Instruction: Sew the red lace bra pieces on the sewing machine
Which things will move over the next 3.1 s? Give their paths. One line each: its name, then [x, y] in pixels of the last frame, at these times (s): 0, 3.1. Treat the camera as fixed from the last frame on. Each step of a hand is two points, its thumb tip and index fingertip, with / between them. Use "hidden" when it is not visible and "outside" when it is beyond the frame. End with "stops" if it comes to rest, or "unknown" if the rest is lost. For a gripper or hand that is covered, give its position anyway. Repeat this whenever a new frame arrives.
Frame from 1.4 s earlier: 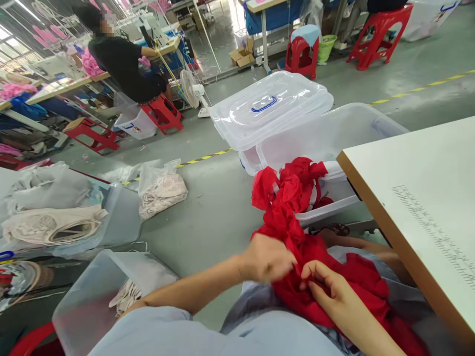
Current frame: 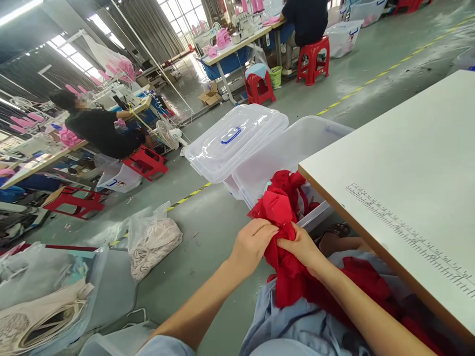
red lace bra pieces: [282, 232] [287, 220]
left hand: [272, 229]/[272, 232] [300, 232]/[288, 221]
right hand: [275, 240]/[277, 232] [284, 240]/[285, 226]

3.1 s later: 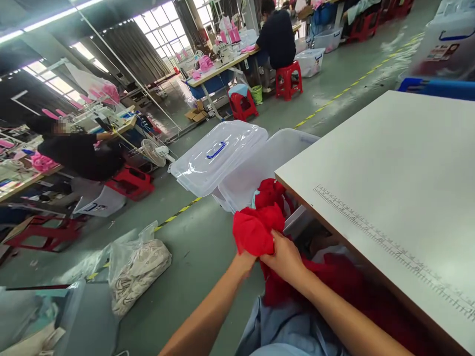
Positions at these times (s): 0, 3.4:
red lace bra pieces: [258, 232] [324, 280]
left hand: [269, 244]/[260, 233] [286, 252]/[288, 250]

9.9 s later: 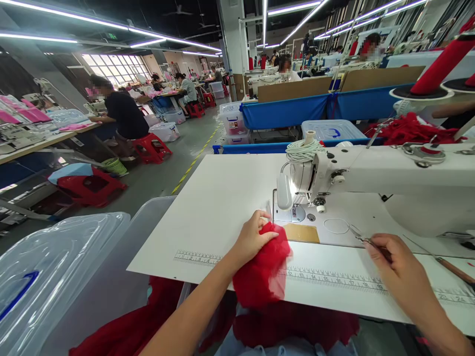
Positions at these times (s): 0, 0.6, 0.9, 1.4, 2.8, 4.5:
red lace bra pieces: [263, 265] [270, 277] [271, 277] [277, 286] [281, 280] [279, 271]
thread snips: hidden [295, 240] [294, 242] [319, 244] hidden hidden
white paper tag: [267, 210] [283, 219] [286, 222] [302, 241] hidden hidden
left hand: [272, 230]/[268, 220] [288, 249]/[288, 226] [290, 254]/[291, 230] [289, 275]/[307, 264] [296, 260]/[305, 255] [288, 245]/[292, 247]

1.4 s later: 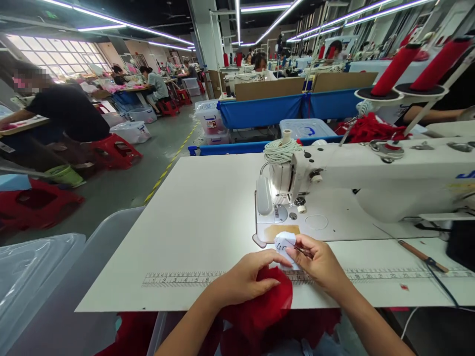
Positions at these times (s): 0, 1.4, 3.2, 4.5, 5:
red lace bra pieces: [263, 300] [267, 291] [264, 282] [261, 248] [260, 253]
thread snips: [303, 250] hidden hidden [358, 214] [358, 214]
left hand: [275, 284]/[292, 270] [281, 266]/[290, 259] [272, 252]/[276, 253] unknown

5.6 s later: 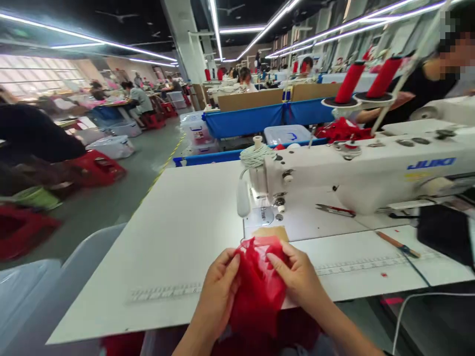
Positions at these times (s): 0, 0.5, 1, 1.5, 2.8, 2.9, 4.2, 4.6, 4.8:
red lace bra pieces: [258, 282] [253, 286] [252, 298] [265, 308] [277, 273] [277, 273] [279, 272] stops
small gray sewing lamp: [243, 198] [243, 198] [243, 198] [243, 198] [245, 194] [247, 196] [248, 208] stops
left hand: [247, 256]/[250, 261] [255, 264]/[247, 265] [257, 262]/[253, 262] [258, 269]/[256, 276] [250, 226]/[263, 210] [252, 229]/[266, 213] [259, 229]/[260, 224] [266, 243]/[264, 229] [275, 252]/[265, 227]
right hand: [263, 255]/[262, 263] [262, 259]/[260, 260] [263, 271]/[257, 268] [275, 282]/[270, 288] [272, 244]/[260, 235] [272, 244]/[259, 236] [276, 244]/[263, 238] [282, 240]/[268, 234] [281, 238]/[268, 232]

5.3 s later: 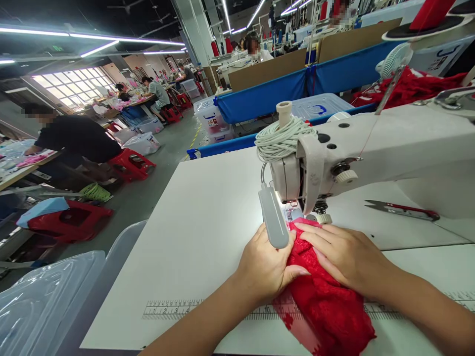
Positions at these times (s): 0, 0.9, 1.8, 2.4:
left hand: [316, 279]/[296, 234] [310, 270]/[296, 228] [307, 263]/[294, 230] [310, 273]/[295, 231]

